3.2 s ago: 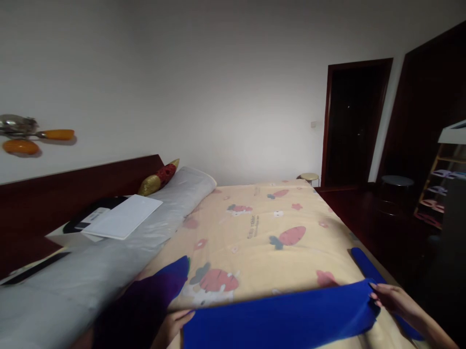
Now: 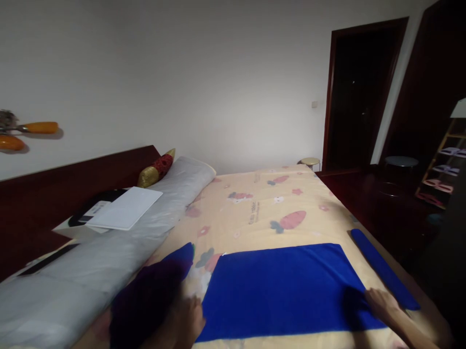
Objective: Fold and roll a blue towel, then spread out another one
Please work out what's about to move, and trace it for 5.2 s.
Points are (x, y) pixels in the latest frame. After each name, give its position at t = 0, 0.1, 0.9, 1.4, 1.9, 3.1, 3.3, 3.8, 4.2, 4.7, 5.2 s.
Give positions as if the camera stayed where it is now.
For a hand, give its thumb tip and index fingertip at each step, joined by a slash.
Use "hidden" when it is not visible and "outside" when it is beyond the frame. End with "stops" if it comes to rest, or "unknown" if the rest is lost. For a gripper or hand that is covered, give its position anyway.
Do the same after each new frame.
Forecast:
right hand: (356, 300)/(358, 300) (343, 295)/(340, 292) (283, 300)/(278, 283) (288, 297)/(287, 279) (336, 293)/(338, 274) (287, 272)/(285, 257) (280, 271)/(276, 258) (332, 258)/(335, 247) (290, 264)/(289, 253) (280, 266)/(280, 254) (291, 263)/(291, 251)

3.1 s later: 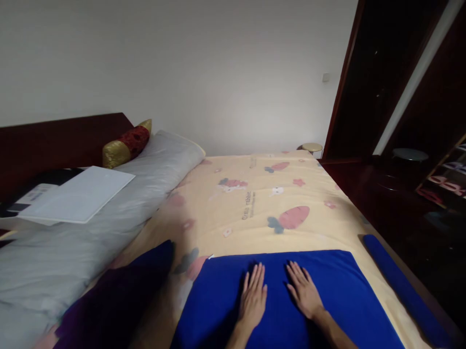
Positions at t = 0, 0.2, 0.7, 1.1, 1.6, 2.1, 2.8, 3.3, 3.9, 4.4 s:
left hand: (263, 287)/(265, 269) (271, 277)/(273, 260) (215, 268)/(208, 258) (262, 271)/(263, 255) (276, 275)/(278, 258) (271, 277)/(276, 256) (222, 270)/(215, 260) (279, 316)/(286, 293) (273, 331)/(283, 308) (236, 342)/(237, 308)
right hand: (289, 287)/(287, 267) (280, 285)/(276, 267) (340, 268)/(343, 254) (292, 276)/(291, 260) (280, 276)/(279, 261) (292, 273)/(293, 257) (340, 266)/(343, 254) (289, 315)/(282, 296) (289, 329)/(283, 311) (340, 333)/(340, 304)

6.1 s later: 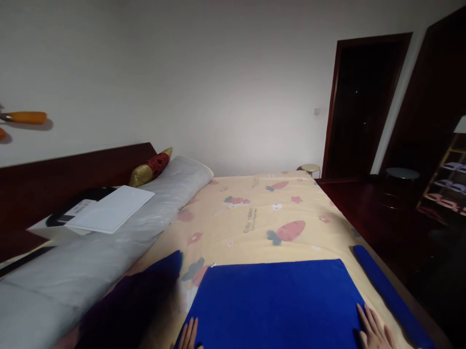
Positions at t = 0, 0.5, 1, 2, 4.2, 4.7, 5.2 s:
blue towel: (278, 306) (278, 306) (278, 306) (278, 306) (276, 296) (277, 291) (289, 272)
right hand: (360, 330)/(360, 308) (288, 320)/(280, 299) (345, 313)/(344, 291) (302, 289)/(300, 272) unknown

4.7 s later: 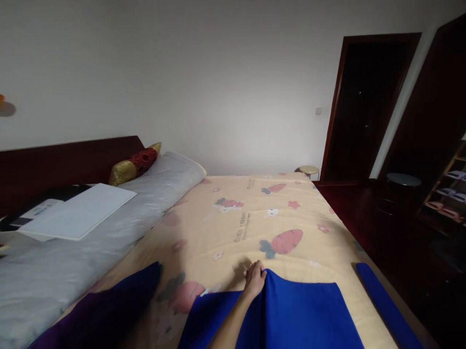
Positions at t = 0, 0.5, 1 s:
blue towel: (268, 316) (284, 304) (266, 323)

